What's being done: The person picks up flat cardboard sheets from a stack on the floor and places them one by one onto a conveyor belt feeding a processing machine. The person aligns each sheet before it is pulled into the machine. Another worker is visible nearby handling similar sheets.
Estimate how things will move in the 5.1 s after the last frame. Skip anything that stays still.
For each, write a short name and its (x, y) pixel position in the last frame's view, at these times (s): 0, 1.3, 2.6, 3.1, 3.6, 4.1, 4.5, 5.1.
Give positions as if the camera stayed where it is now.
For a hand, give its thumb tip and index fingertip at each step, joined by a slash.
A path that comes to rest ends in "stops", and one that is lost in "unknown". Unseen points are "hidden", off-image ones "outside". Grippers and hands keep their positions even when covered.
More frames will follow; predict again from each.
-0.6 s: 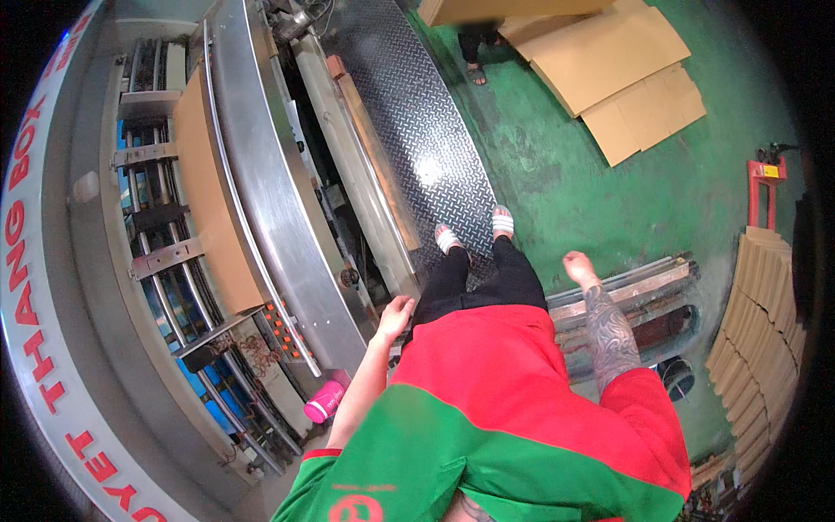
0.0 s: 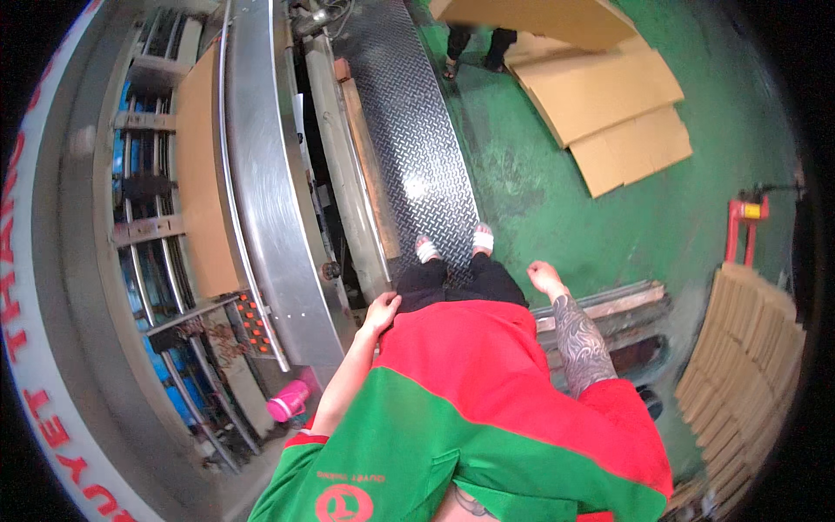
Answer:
bundle of flat brown cardboard sheets: (541, 18) (541, 18) (200, 139) (175, 152) (203, 181) (229, 170) (227, 182) (220, 159)
left hand: (400, 297)/(394, 294) (310, 266)/(309, 245) (216, 294)/(214, 275) (235, 350)/(230, 325) (218, 343)/(218, 318) (207, 330)/(207, 308) (207, 330)/(212, 312) (235, 345)/(232, 327)
right hand: (527, 270)/(530, 270) (491, 278)/(498, 272) (184, 148)/(177, 136) (184, 204)/(176, 192) (203, 180)/(176, 178) (202, 167)/(172, 168) (205, 159)/(174, 173) (203, 97)/(168, 121)

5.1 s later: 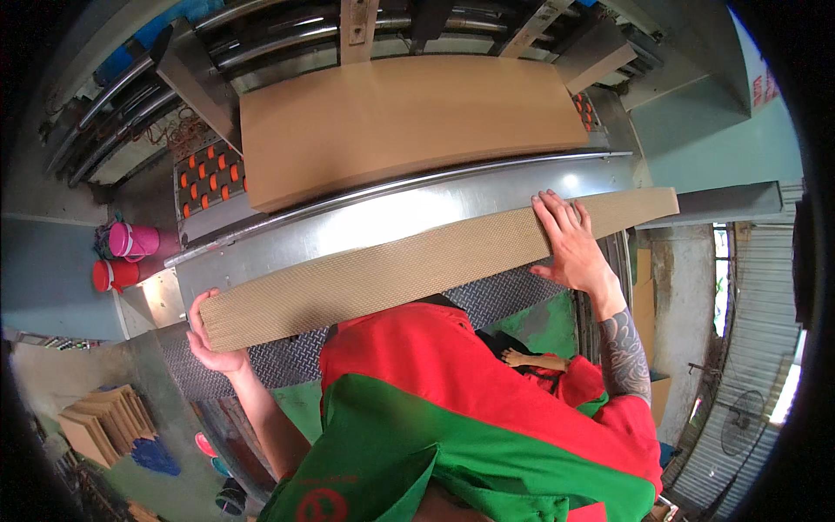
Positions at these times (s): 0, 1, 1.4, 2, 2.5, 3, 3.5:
bundle of flat brown cardboard sheets: (437, 260) (445, 256) (407, 237) (423, 220) (423, 218) (427, 213) (430, 205)
left hand: (186, 334)/(201, 295) (179, 355)/(183, 318) (202, 313)/(224, 266) (172, 316)/(184, 256) (146, 342)/(146, 279) (139, 342)/(139, 281) (142, 346)/(141, 284)
right hand: (536, 269)/(535, 199) (537, 256)/(520, 200) (545, 223)/(543, 161) (546, 221)/(545, 159) stops

